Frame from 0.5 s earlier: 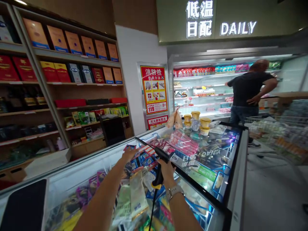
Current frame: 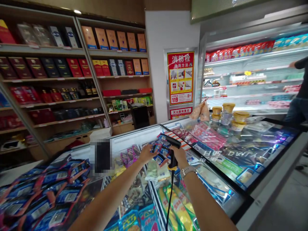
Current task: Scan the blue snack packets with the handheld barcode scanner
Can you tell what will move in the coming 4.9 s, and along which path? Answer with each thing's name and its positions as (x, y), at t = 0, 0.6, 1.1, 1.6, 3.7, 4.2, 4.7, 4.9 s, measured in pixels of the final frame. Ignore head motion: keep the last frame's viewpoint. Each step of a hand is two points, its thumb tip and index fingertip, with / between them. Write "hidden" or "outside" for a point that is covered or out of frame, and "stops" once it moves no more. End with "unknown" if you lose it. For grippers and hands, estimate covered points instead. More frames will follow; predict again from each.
black and yellow handheld barcode scanner: hidden (143, 176) (115, 200) (106, 201) (130, 182) (121, 195) (116, 197) (77, 189)
blue snack packet with pink edges: (157, 148) (121, 175) (94, 183) (86, 182) hidden hidden hidden hidden
blue snack packet with pink edges: hidden hidden hidden hidden (113, 181) (100, 182) (93, 183) (36, 191)
left hand: (159, 152)/(155, 149) (117, 175)/(111, 180) (89, 186)/(88, 194) (79, 184)/(78, 190) (113, 177)/(115, 176) (104, 176)/(105, 176) (90, 179)/(86, 173) (37, 195)/(33, 184)

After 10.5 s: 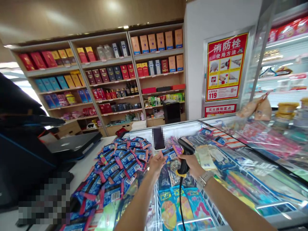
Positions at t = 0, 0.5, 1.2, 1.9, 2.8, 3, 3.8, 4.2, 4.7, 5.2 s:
black and yellow handheld barcode scanner: (185, 155) (187, 154) (180, 164) (175, 161) (196, 148) (235, 146) (235, 143) (221, 147) (181, 153) (176, 162)
blue snack packet with pink edges: (170, 154) (172, 155) (157, 154) (150, 149) hidden hidden hidden hidden hidden hidden
blue snack packet with pink edges: hidden hidden hidden hidden hidden hidden (220, 143) (208, 148) (165, 154) (157, 152)
left hand: (168, 157)/(167, 155) (168, 155)/(169, 155) (154, 153)/(154, 155) (145, 148)/(146, 151) (165, 154)/(170, 151) (202, 149)/(204, 146) (221, 144)/(217, 137) (212, 153)/(206, 146) (164, 157)/(160, 160) (156, 156)/(154, 161)
right hand: (176, 155)/(180, 155) (177, 155)/(182, 153) (174, 166)/(181, 173) (167, 154)/(167, 157) (192, 142)/(193, 145) (232, 139)/(233, 140) (233, 138)/(235, 140) (212, 141)/(216, 143) (175, 151)/(179, 152) (171, 166)/(177, 174)

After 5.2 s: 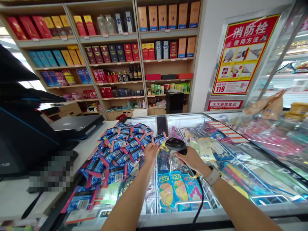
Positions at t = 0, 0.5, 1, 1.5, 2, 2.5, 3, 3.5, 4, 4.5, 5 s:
black and yellow handheld barcode scanner: (180, 150) (181, 151) (146, 142) (198, 137) (210, 138) (221, 138) (183, 137) (186, 151) (187, 151) (138, 143) (170, 141)
blue snack packet with pink edges: (160, 139) (161, 140) (124, 133) hidden hidden hidden hidden hidden hidden hidden hidden
blue snack packet with pink edges: hidden hidden hidden hidden (216, 132) (205, 132) (170, 143) (162, 141) (163, 141) (121, 139) hidden
left hand: (160, 142)/(156, 147) (163, 144)/(159, 148) (131, 142)/(131, 133) (174, 143)/(177, 141) (215, 131)/(215, 129) (202, 132)/(201, 131) (168, 144)/(166, 144) (160, 142)/(160, 142) (161, 142)/(160, 142) (122, 142)/(124, 137) (149, 147)/(153, 142)
right hand: (174, 153)/(180, 161) (175, 152)/(176, 154) (143, 135)/(142, 136) (196, 134)/(196, 134) unknown

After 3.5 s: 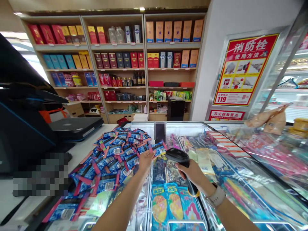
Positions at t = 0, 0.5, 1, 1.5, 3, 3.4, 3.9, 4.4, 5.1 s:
black and yellow handheld barcode scanner: (182, 162) (183, 162) (134, 150) (166, 150) (193, 166) (168, 163) (173, 162) (183, 159) (183, 160)
blue snack packet with pink edges: (159, 150) (160, 149) (117, 144) hidden hidden hidden hidden hidden hidden
blue snack packet with pink edges: hidden hidden hidden hidden hidden (124, 164) (144, 156) (160, 146) (160, 148)
left hand: (157, 150)/(157, 150) (158, 150)/(157, 150) (117, 147)/(120, 142) (145, 155)/(149, 149) (170, 169)/(173, 165) (130, 162)/(120, 159) (145, 152)/(143, 153) (161, 149)/(158, 147) (159, 148)/(157, 146)
right hand: (174, 164)/(179, 173) (174, 159)/(175, 162) (134, 142)/(133, 142) (162, 144)/(163, 146) (187, 161)/(188, 163) (162, 158)/(163, 159) (165, 158)/(166, 159) (177, 161)/(182, 168) (177, 161)/(181, 166)

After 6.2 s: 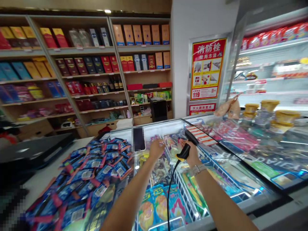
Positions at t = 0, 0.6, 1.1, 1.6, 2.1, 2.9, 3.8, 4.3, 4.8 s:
black and yellow handheld barcode scanner: (188, 144) (146, 169) (155, 163) (153, 167) (184, 150) (150, 164) (142, 174) (151, 168) hidden
blue snack packet with pink edges: hidden (125, 166) (133, 156) (133, 158) (175, 149) (182, 147) stops
blue snack packet with pink edges: hidden hidden hidden hidden hidden hidden (127, 163) (135, 157) (129, 158)
left hand: (164, 145)/(165, 142) (128, 169)/(126, 165) (135, 158)/(135, 158) (135, 158)/(135, 159) (171, 150)/(171, 151) (124, 164)/(127, 159) (130, 162)/(125, 164) (133, 160)/(132, 160) (127, 158)/(127, 156)
right hand: (184, 142)/(185, 141) (141, 165)/(142, 166) (150, 168)/(155, 174) (148, 170)/(153, 175) (180, 144)/(181, 146) (145, 158)/(147, 161) (136, 168)/(137, 169) (144, 165)/(147, 169) unknown

